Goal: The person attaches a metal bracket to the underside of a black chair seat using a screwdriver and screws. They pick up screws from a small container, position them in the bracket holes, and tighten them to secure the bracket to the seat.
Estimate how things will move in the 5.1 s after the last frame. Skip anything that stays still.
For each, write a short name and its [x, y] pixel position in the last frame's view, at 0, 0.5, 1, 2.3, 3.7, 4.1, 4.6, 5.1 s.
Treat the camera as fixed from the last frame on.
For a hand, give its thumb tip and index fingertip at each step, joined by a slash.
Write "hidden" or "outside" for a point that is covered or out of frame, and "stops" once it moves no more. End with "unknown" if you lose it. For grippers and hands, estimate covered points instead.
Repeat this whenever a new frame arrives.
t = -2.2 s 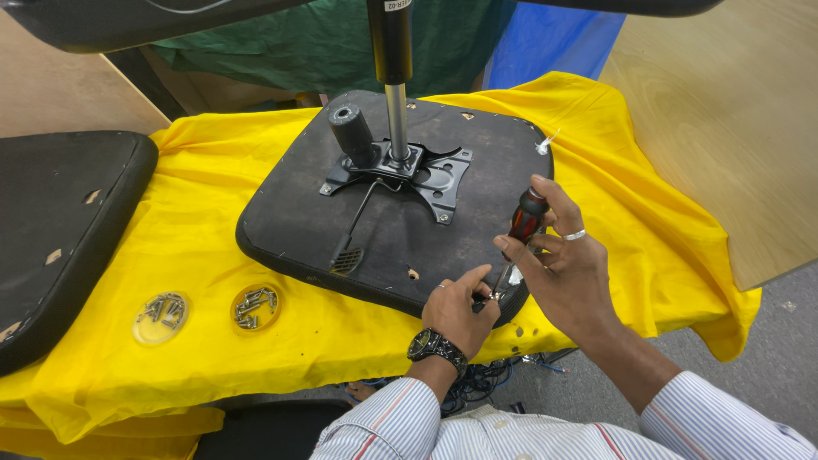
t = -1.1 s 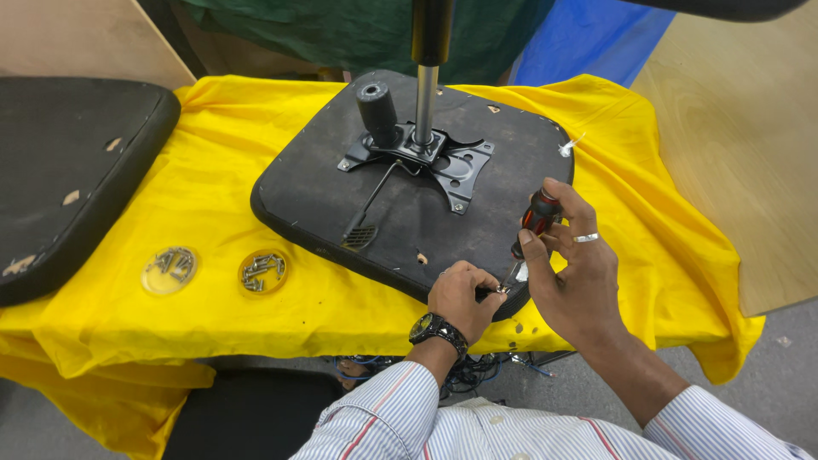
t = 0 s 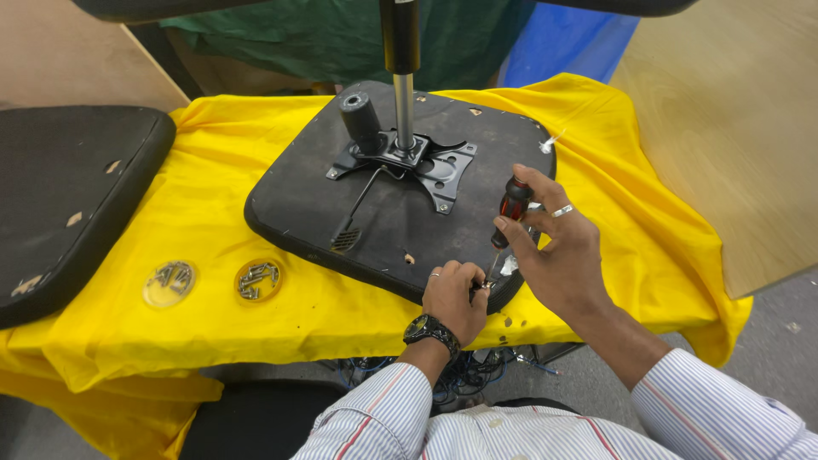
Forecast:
right hand: [501, 227]/[517, 170] [512, 234]/[520, 175] [505, 230]/[512, 172] [507, 226]/[517, 175] [496, 241]/[505, 187] [501, 237]/[510, 185] stops

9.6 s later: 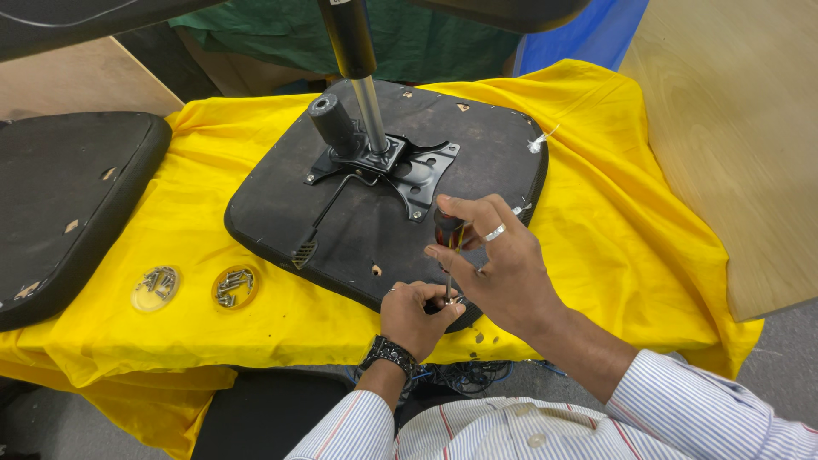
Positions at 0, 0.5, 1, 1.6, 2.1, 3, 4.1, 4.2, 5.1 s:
left hand: [463, 308]/[453, 294] [460, 308]/[450, 298] [461, 309]/[452, 297] [459, 308]/[449, 300] [461, 309]/[453, 300] [459, 309]/[452, 296] [462, 309]/[452, 299] [459, 310]/[448, 304] [454, 308]/[436, 311]
right hand: [436, 253]/[443, 202] [436, 260]/[443, 207] [443, 260]/[451, 209] [436, 264]/[442, 217] [439, 264]/[447, 212] [441, 252]/[441, 209] [443, 252]/[455, 201] stops

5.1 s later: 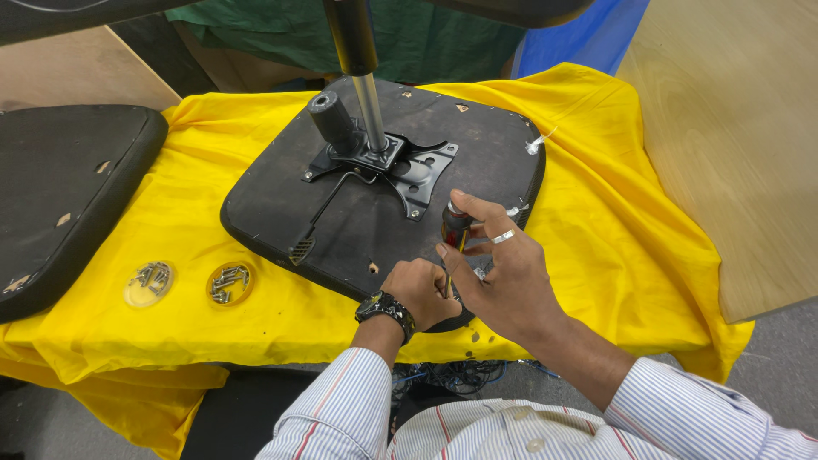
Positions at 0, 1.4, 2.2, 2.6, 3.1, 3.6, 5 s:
red and black screwdriver: [455, 234] [455, 229] [451, 233] [457, 236] [439, 252] [431, 243] [436, 225]
left hand: [449, 306]/[432, 308] [432, 263]/[440, 293] [436, 260]/[442, 291] [437, 266]/[441, 298] [425, 267]/[440, 296] [428, 272]/[444, 298] [444, 267]/[448, 297]
right hand: [443, 254]/[456, 197] [446, 249]/[456, 196] [439, 252]/[449, 204] [447, 248]/[460, 202] [421, 265]/[431, 220] [418, 261]/[427, 215] [420, 237]/[440, 197]

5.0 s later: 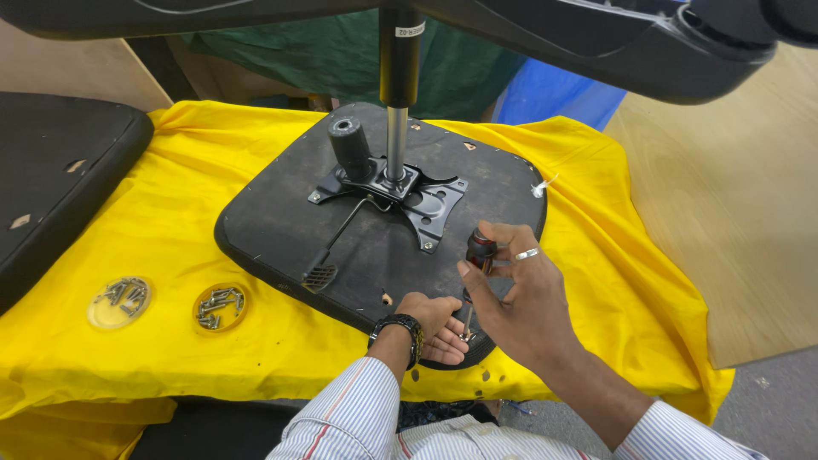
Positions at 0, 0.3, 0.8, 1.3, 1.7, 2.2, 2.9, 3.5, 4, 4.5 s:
red and black screwdriver: [478, 261] [473, 268] [469, 269] [485, 270] [491, 272] [496, 267] [495, 270] [491, 269] [484, 273] [484, 281]
left hand: [457, 299]/[458, 330] [456, 297]/[462, 328] [454, 300]/[458, 330] [455, 301]/[459, 330] [452, 299]/[458, 329] [455, 315]/[451, 329] [465, 348]/[451, 339] stops
right hand: [461, 272]/[483, 233] [454, 280]/[480, 240] [454, 285]/[477, 243] [472, 284]/[496, 238] [478, 286]/[505, 239] [487, 287]/[512, 234] [490, 292]/[513, 235] [487, 284]/[509, 235] [480, 291]/[499, 241] [475, 295]/[497, 247]

